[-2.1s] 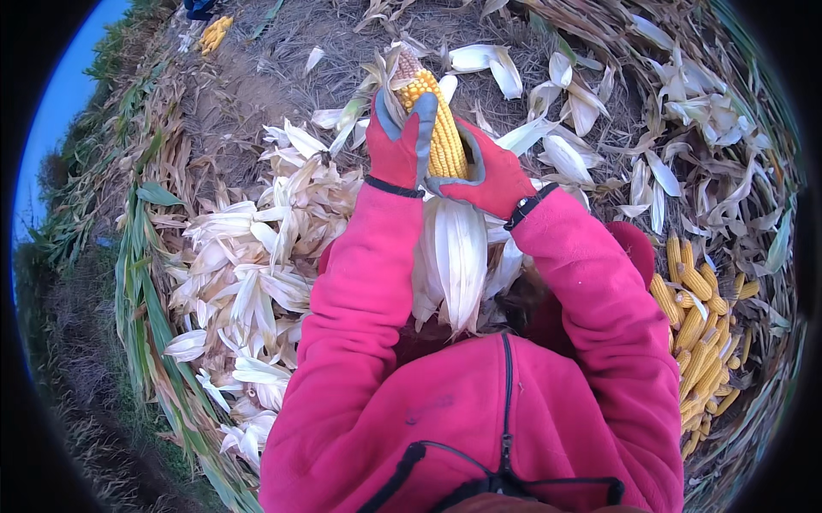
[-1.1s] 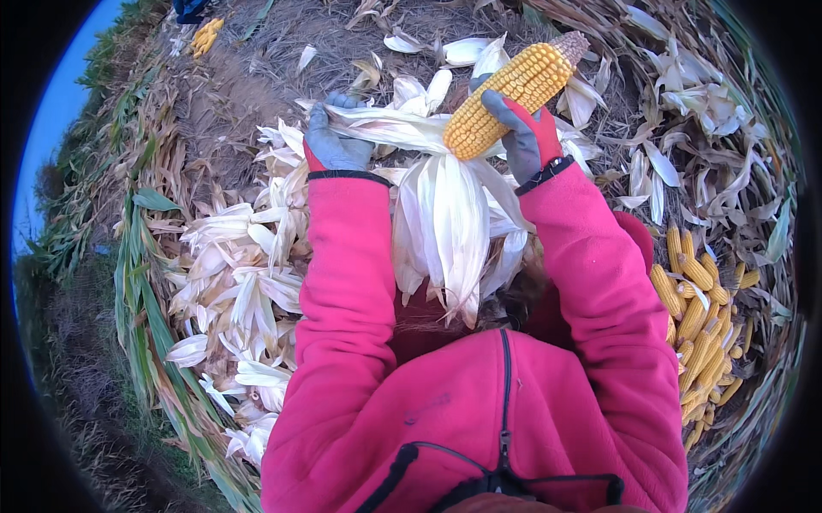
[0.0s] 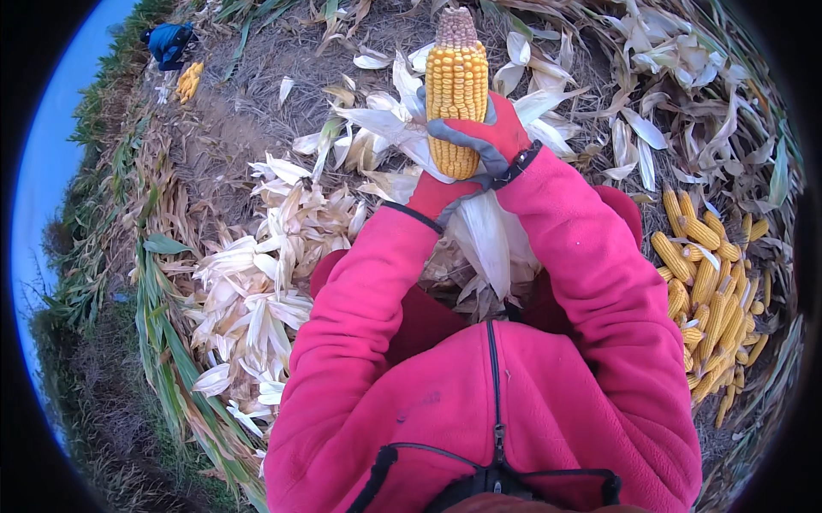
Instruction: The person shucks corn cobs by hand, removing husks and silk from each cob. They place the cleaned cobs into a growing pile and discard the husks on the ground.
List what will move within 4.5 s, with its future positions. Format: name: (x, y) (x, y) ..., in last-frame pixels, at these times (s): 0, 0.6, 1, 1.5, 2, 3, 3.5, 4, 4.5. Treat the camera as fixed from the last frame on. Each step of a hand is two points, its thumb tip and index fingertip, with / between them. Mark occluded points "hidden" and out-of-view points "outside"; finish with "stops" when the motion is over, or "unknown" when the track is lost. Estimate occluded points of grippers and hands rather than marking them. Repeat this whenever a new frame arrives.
yellow corn cob: (456, 97) (388, 165) (570, 67) (490, 78) (362, 100) (398, 132) (315, 133) (293, 139) (435, 127)
pale corn husk bunch: (475, 218) (482, 265) (231, 143) (229, 218) stops
single pale husk leaf: hidden hidden (520, 37) (414, 65) (400, 119) (431, 110) (380, 314) hidden hidden
left hand: (478, 178)/(458, 133) (499, 198)/(488, 163) (199, 182)/(196, 179) (482, 169)/(470, 124) (350, 83)/(373, 72) (388, 108)/(406, 103) (286, 124)/(302, 112) (261, 136)/(289, 108) (374, 115)/(419, 98)
right hand: (435, 126)/(431, 96) (401, 200)/(395, 143) (585, 39)/(569, 38) (474, 77)/(470, 75) (520, 47)/(463, 37) (441, 96)/(425, 97) (381, 278)/(399, 295) (460, 203)/(472, 166) (420, 169)/(424, 146)

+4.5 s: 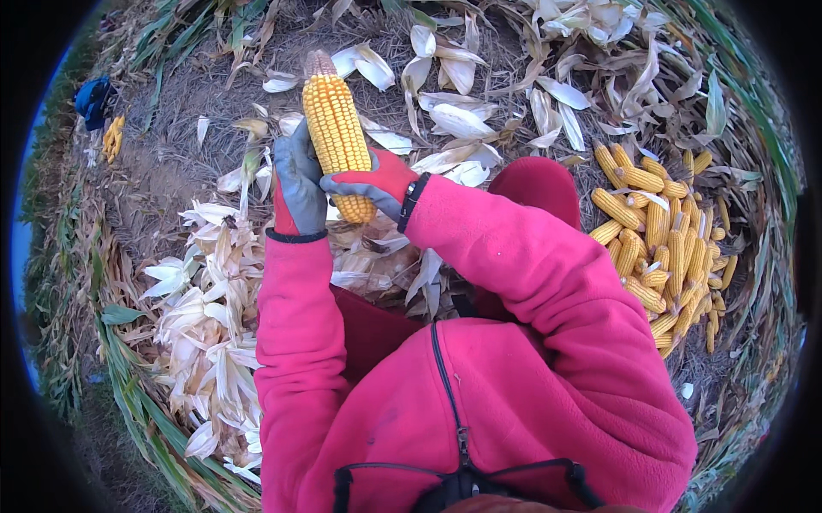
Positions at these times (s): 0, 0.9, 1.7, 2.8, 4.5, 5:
ear of corn: (295, 150) (295, 150) (295, 150) (305, 156) (386, 187) (332, 190)
left hand: (272, 142)/(317, 112) (187, 183)/(210, 161) (304, 180)/(278, 175) (332, 182)/(318, 188) (337, 147)/(356, 144) (295, 160)/(294, 147)
right hand: (330, 186)/(331, 160) (589, 54)/(559, 23) (514, 59)/(481, 63) (502, 83)/(489, 78) (383, 165)/(367, 170) (361, 228)/(359, 200)

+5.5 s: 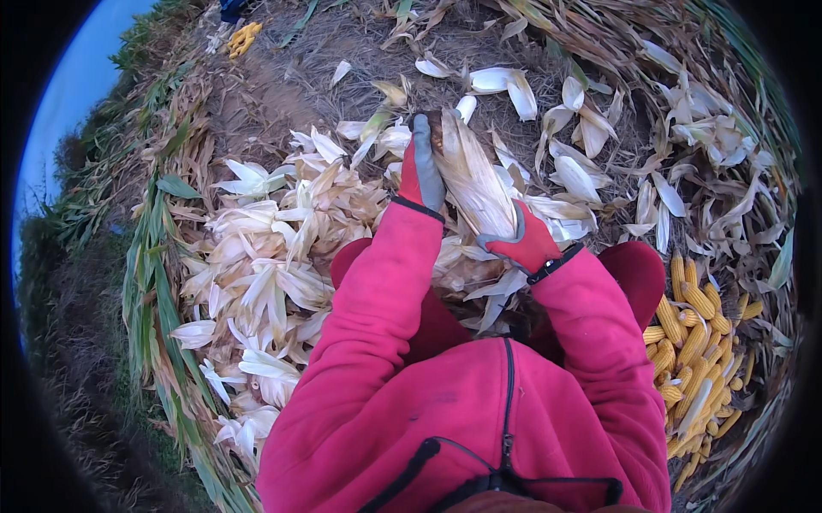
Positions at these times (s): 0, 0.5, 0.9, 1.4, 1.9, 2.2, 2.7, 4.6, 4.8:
ear of corn: (475, 180) (473, 182) (481, 184) (566, 128) (554, 121) (524, 118) (518, 127) (387, 108) (408, 108)
tan corn husk bunch: hidden hidden hidden hidden (551, 254) (526, 265) (507, 250) (455, 192) (471, 214)
left hand: (417, 120)/(449, 116) (408, 126)/(431, 126) (405, 127)/(428, 138) (578, 194)/(568, 221) (509, 134)/(510, 133) (518, 168)/(513, 134) (510, 180)/(493, 132) (396, 88)/(372, 82) (421, 92)/(389, 83)
right hand: (486, 246)/(505, 199) (460, 252)/(463, 221) (477, 190)/(478, 173) (585, 87)/(573, 102) (553, 91)/(567, 86) (555, 85)/(540, 86) (566, 70)/(542, 70) (481, 153)/(493, 127) (466, 160)/(486, 116)

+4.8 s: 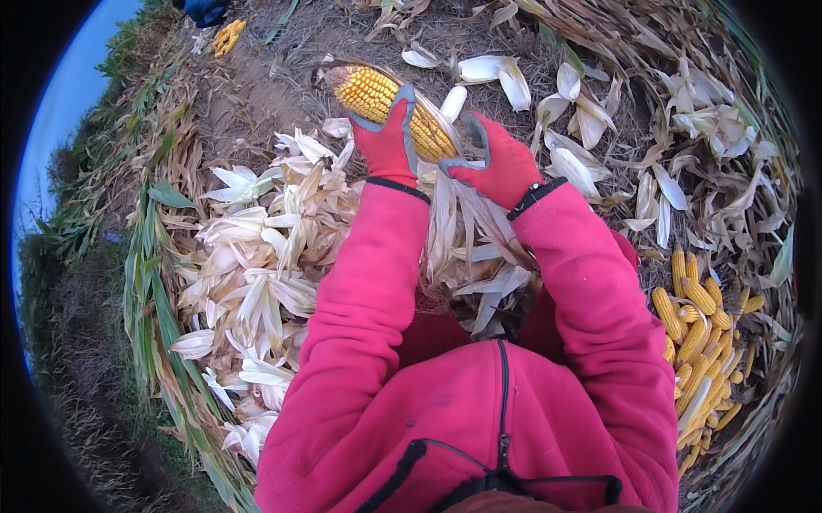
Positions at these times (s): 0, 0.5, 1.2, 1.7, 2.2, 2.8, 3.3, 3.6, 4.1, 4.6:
ear of corn: (389, 110) (418, 120) (424, 130) (438, 134) (420, 153) (417, 187) (438, 162) (459, 135) (498, 155) (577, 135)
tan corn husk bunch: (460, 224) (482, 262) (490, 264) (504, 271) (495, 278) (504, 284) (480, 264) (494, 239) (491, 237) (523, 219)
left hand: (401, 95)/(366, 85) (357, 97)/(384, 92) (414, 139)/(399, 88) (407, 131)/(403, 98) (354, 112)/(400, 87) (343, 110)/(368, 130) (356, 105)/(390, 120) (352, 97)/(381, 122) (345, 105)/(375, 138) (398, 123)/(398, 121)
right hand: (452, 166)/(475, 116) (446, 204)/(436, 151) (453, 216)/(446, 168) (471, 217)/(462, 162) (465, 231)/(456, 178) (466, 261)/(441, 221) (423, 201)/(445, 143) (450, 163)/(449, 130) (506, 101)/(495, 104) (627, 87)/(607, 68)

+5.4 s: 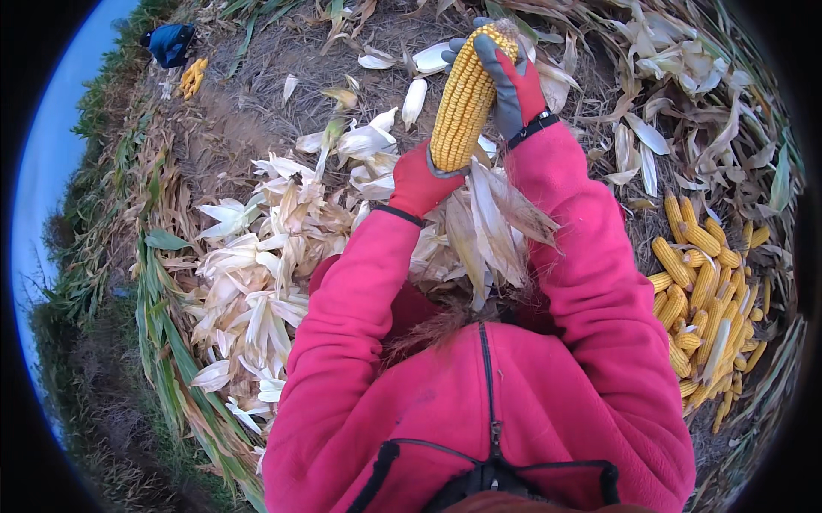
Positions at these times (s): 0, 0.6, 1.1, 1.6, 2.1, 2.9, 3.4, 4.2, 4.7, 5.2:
ear of corn: (467, 100) (461, 87) (457, 96) (381, 247) (511, 87) hidden hidden hidden hidden hidden
tan corn husk bunch: (491, 224) (478, 233) (488, 230) (515, 287) (427, 186) (437, 171) stops
ear of corn in white husk: (366, 140) (366, 140) (366, 140) (366, 140) (366, 140) (366, 140) (366, 140) (373, 134) (375, 144) (360, 68)
left hand: (465, 175)/(446, 149) (470, 162)/(435, 123) (473, 177)/(455, 150) (499, 219)/(498, 191) (362, 140)/(347, 135) (351, 167)/(328, 136) (401, 154)/(390, 135) (379, 153)/(355, 136) (392, 164)/(373, 164) (384, 107)/(341, 67)
right hand: (471, 53)/(469, 42) (439, 81)/(449, 68) (438, 100)/(432, 78) (405, 258)/(373, 201) (536, 49)/(516, 52) (727, 123)/(707, 89) (634, 74)/(584, 40) (624, 81)/(603, 75) (621, 89)/(585, 75) (530, 121)/(490, 123)

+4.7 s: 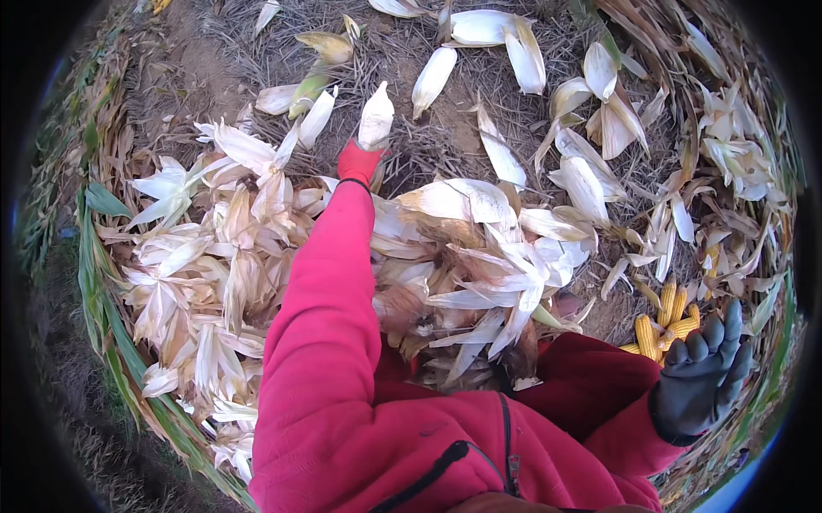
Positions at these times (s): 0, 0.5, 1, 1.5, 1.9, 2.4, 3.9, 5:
ear of corn in white husk: (375, 119) (550, 259) (551, 483) (575, 421) (585, 420) (582, 403) (507, 340) (516, 367)
left hand: (389, 147)/(362, 137) (472, 215)/(405, 75) (499, 369)/(557, 369) (520, 359)/(519, 285) (502, 361)/(501, 289) (498, 321)/(506, 290) (450, 156)/(456, 136) (436, 233)/(468, 185)
right hand: (744, 360)/(734, 299) (668, 406)/(630, 353) (583, 371)/(525, 403) (595, 313)/(581, 262) (633, 294)/(618, 261) (623, 281)/(626, 258) (528, 345)/(502, 383) (452, 335)/(507, 252)

